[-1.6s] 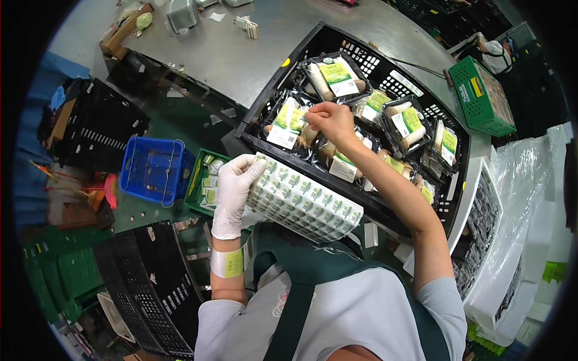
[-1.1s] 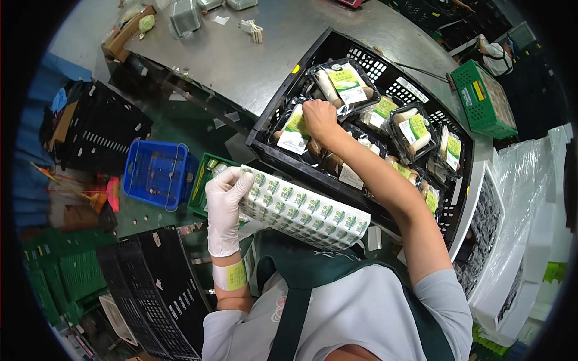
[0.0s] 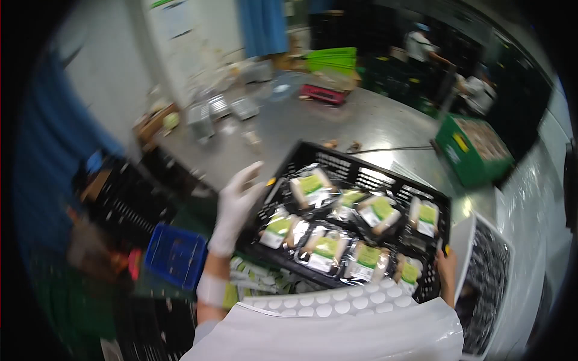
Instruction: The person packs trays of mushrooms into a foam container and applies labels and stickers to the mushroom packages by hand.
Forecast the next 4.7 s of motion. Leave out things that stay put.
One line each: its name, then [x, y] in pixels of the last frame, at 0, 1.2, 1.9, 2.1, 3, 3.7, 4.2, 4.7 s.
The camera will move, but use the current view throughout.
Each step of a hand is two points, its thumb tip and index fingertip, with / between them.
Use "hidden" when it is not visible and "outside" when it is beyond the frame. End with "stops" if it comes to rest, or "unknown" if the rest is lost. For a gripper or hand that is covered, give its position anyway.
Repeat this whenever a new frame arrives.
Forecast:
black crate of labelled mushroom packs: [352, 224] [357, 229] [368, 241] [383, 252] [390, 299] [415, 333] [430, 327] [462, 326]
strip of green and white labels: [217, 292] hidden hidden hidden [383, 165] [328, 147] [282, 148] [240, 169]
left hand: [258, 188]/[252, 170] [297, 150]/[292, 151] [342, 147]/[335, 151] [363, 153]/[356, 156] [436, 200]/[427, 201] [376, 143]/[378, 150] [327, 127]/[328, 133] [248, 132]/[249, 133]
right hand: [437, 248]/[438, 250] [406, 278]/[406, 285] [417, 300]/[416, 305] [419, 316]/[418, 322] [368, 355]/[351, 356] outside outside [400, 343]/[400, 349]

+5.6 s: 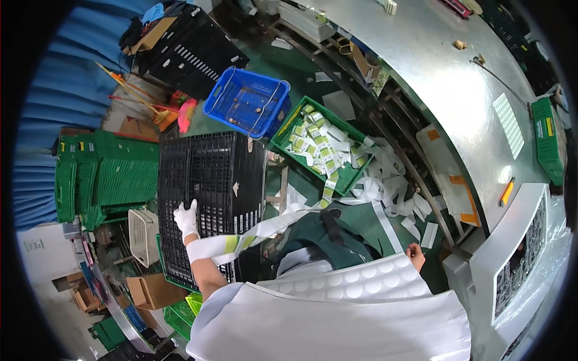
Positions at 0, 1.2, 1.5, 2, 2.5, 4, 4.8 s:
black folding crate: [197, 208] [465, 126] [486, 139] [492, 124] [479, 125] [482, 127] [510, 146]
strip of green and white labels: [226, 245] [368, 168] [407, 144] [406, 117] [403, 81] [355, 44] [526, 163]
left hand: [195, 202]/[181, 203] [390, 120]/[400, 96] [444, 132]/[454, 126] [457, 156]/[466, 152] [471, 113]/[467, 105] [421, 34]/[412, 27] [529, 186]/[534, 180]
right hand: [408, 250]/[411, 245] [465, 197]/[465, 193] [479, 213]/[480, 210] [485, 141]/[486, 138] [472, 134]/[477, 134] [515, 191]/[515, 200] [513, 273]/[521, 272]

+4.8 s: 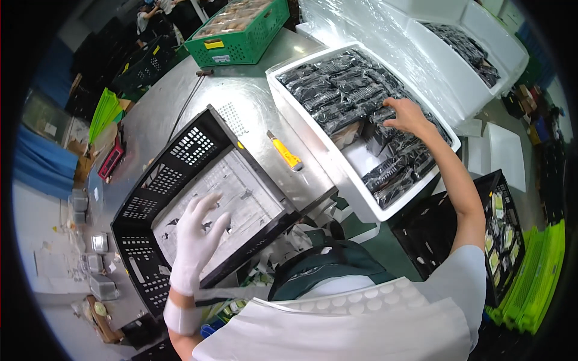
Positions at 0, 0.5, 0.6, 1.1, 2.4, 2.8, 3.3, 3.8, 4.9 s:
strip of green and white labels: [185, 314] [287, 184] [284, 190] [292, 186] [278, 184] [283, 192] [304, 188] [284, 211] [188, 307]
wrapped black mushroom tray: [341, 119] [324, 121] [319, 123] [323, 114] [320, 110] [324, 116] [322, 117] [319, 105] [146, 243]
wrapped black mushroom tray: [349, 135] [349, 135] [349, 135] [348, 135] [347, 136] [351, 133] [348, 144] [362, 131] [176, 230]
wrapped black mushroom tray: [372, 101] [372, 101] [361, 92] [364, 91] [361, 95] [367, 80] [381, 79] [391, 62] [205, 184]
wrapped black mushroom tray: hidden [356, 112] [356, 115] [361, 112] [352, 116] [360, 106] [376, 102] [389, 82] [222, 191]
left hand: [227, 216]/[219, 196] [341, 136]/[337, 104] [343, 138]/[339, 108] [343, 134]/[339, 119] [336, 131]/[332, 114] [335, 122]/[334, 121] [335, 126]/[332, 121] [340, 118]/[339, 114] [164, 236]/[165, 243]
right hand: [386, 124]/[385, 104] [369, 114]/[366, 93] [371, 115]/[368, 95] [373, 113]/[362, 98] [370, 112]/[357, 99] [377, 96]/[364, 86] [391, 87]/[376, 76] [407, 72]/[389, 57] [229, 197]/[221, 194]

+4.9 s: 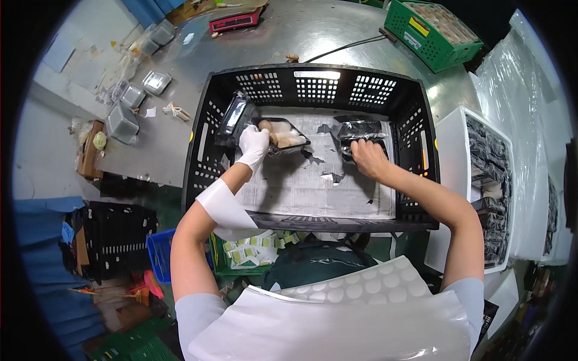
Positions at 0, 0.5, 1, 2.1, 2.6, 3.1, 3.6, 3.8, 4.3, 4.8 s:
strip of green and white labels: [226, 212] [233, 213] [218, 213] [240, 202] [248, 195] [334, 184] [425, 191] [425, 189] [425, 200] [417, 252]
wrapped black mushroom tray: [235, 119] [256, 132] [257, 127] [249, 125] stops
wrapped black mushroom tray: [283, 134] [304, 134] [305, 135] [291, 125] stops
wrapped black mushroom tray: [359, 129] [356, 130] [358, 123] [344, 138] [329, 131] [338, 129] stops
wrapped black mushroom tray: [364, 147] [380, 148] [377, 154] [382, 142] [384, 128] [382, 130] stops
wrapped black mushroom tray: hidden hidden hidden hidden [481, 220] [481, 220] [483, 218] [483, 209] [486, 210] [475, 138]
wrapped black mushroom tray: hidden hidden hidden hidden [478, 206] [478, 206] [483, 208] [482, 200] [487, 202] [486, 131]
wrapped black mushroom tray: hidden hidden hidden hidden hidden [482, 237] [479, 240] [476, 234] [479, 234] [525, 191]
wrapped black mushroom tray: hidden hidden hidden hidden hidden [479, 251] [480, 251] [476, 246] [479, 245] [519, 200]
left hand: [265, 129]/[258, 136] [301, 153]/[297, 158] [262, 147]/[265, 134] [310, 156]/[323, 134] [326, 139]/[335, 122] [437, 151]/[434, 129] [478, 227]/[492, 201] [478, 217]/[490, 197] [481, 218]/[492, 197] [474, 157]/[466, 110]
right hand: [362, 156]/[358, 147] [367, 165]/[369, 156] [361, 121]/[352, 109] [377, 164]/[380, 154] [381, 156]/[379, 146] [493, 247]/[495, 233] [478, 254]/[485, 226] [477, 249]/[483, 221] [480, 249]/[485, 224] [528, 222]/[546, 196]

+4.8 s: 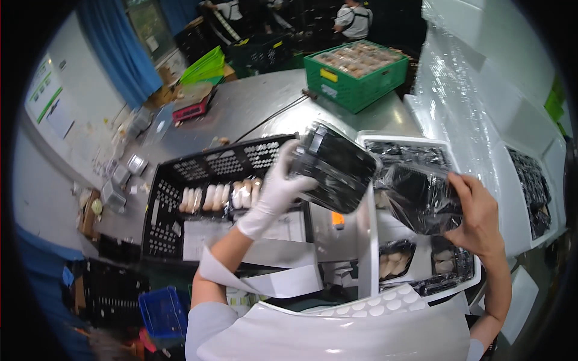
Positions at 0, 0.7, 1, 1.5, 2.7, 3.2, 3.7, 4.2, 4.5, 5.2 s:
strip of green and white labels: [262, 278] [159, 300] [158, 276] [142, 277] [181, 267] [178, 274] [182, 277] [179, 274] [171, 273] [171, 274]
wrapped black mushroom tray: [332, 165] [203, 223] [207, 234] [187, 228] [193, 244] [189, 244] [190, 245] [189, 247] stops
wrapped black mushroom tray: [340, 152] [204, 251] [201, 243] [201, 243] [201, 243] [208, 244] [212, 244] [218, 243] stops
wrapped black mushroom tray: [417, 188] [247, 250] [252, 253] [247, 248] [249, 242] [232, 243] stops
wrapped black mushroom tray: [424, 202] [233, 233] [229, 238] [251, 243] [282, 234] [276, 238] stops
left hand: [311, 185]/[300, 146] [203, 243]/[196, 243] [207, 231]/[197, 215] [188, 222]/[182, 209] [208, 254]/[204, 226] [205, 249]/[202, 225] [206, 243]/[203, 227] [213, 244]/[208, 228] [206, 215]/[204, 207] [184, 282]/[196, 271]
right hand: [447, 221]/[450, 175] [262, 257]/[258, 235] [250, 248]/[240, 218] [266, 248]/[267, 230] [275, 259]/[276, 246] [235, 247]/[231, 246] [235, 249]/[234, 247] [242, 244]/[238, 241] [201, 249]/[201, 242] [155, 251]/[166, 258]

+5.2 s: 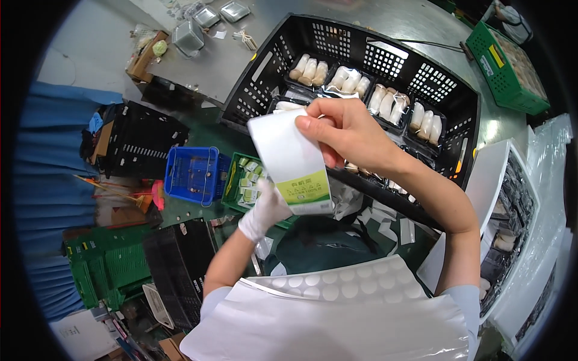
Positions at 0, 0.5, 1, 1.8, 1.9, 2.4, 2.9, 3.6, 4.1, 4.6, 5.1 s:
strip of green and white labels: [294, 167] [285, 184] [270, 150] [281, 148] [279, 144] [291, 140] [298, 139] [317, 134] [328, 142] [343, 140] [346, 125]
green and white product label: [305, 194] [289, 185] [275, 152] [308, 72] stops
green and white product label: hidden hidden hidden [280, 148] [278, 143] [331, 74] [345, 79] stops
green and white product label: hidden hidden hidden hidden hidden [295, 127] [296, 135] [390, 108] [384, 83] stops
green and white product label: hidden hidden hidden hidden hidden hidden hidden [317, 134] [333, 139] [348, 135] [430, 124]
left hand: [301, 182]/[321, 171] [282, 191]/[283, 170] [273, 141]/[265, 127] [273, 150]/[272, 143] [271, 142]/[269, 130] [292, 136]/[289, 127] [297, 134]/[297, 119] [312, 138]/[314, 125] [336, 132]/[329, 127] [344, 127]/[343, 116] [328, 130]/[332, 125]
right hand: [298, 128]/[307, 144] [290, 188]/[290, 164] [281, 141]/[288, 140] [309, 73]/[315, 59] [299, 83]/[305, 75] [334, 78]/[345, 74] [326, 96]/[336, 93] [390, 113]/[395, 95] [361, 115]/[369, 117] [353, 135]/[362, 133] [430, 129]/[439, 119]

